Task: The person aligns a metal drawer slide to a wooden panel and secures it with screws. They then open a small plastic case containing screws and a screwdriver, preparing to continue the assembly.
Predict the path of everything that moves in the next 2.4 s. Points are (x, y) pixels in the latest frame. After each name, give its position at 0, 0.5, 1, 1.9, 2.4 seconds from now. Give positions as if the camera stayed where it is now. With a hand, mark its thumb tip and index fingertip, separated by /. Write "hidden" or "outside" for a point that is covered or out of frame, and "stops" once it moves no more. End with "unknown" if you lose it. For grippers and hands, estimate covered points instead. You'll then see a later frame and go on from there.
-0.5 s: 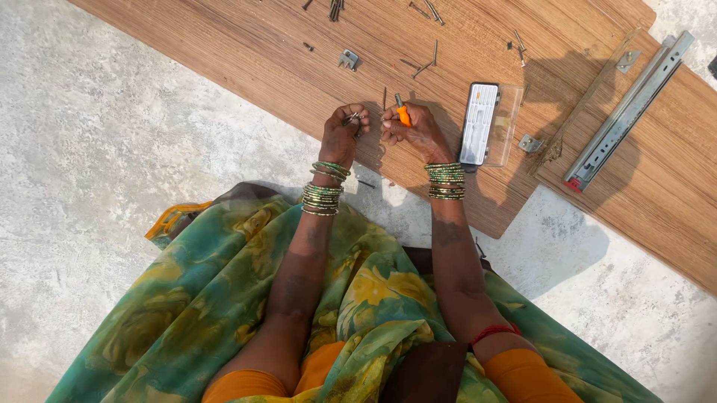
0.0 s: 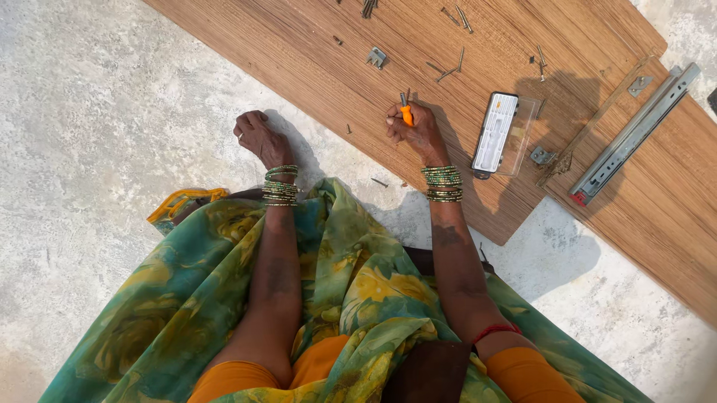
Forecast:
small orange screwdriver: (407, 113) (441, 103) (517, 97) (566, 116) (553, 111)
bunch of screws: (321, 123) (273, 136) stops
single thin screw: hidden (407, 104) (478, 90) (560, 94) (536, 91)
left hand: (268, 131)/(264, 116) (416, 115)/(415, 93) (474, 94)/(479, 79) (548, 97)/(559, 78) (525, 98)/(535, 83)
right hand: (388, 119)/(389, 115) (417, 107)/(416, 101) (483, 106)/(486, 87) (550, 128)/(560, 99) (535, 119)/(544, 91)

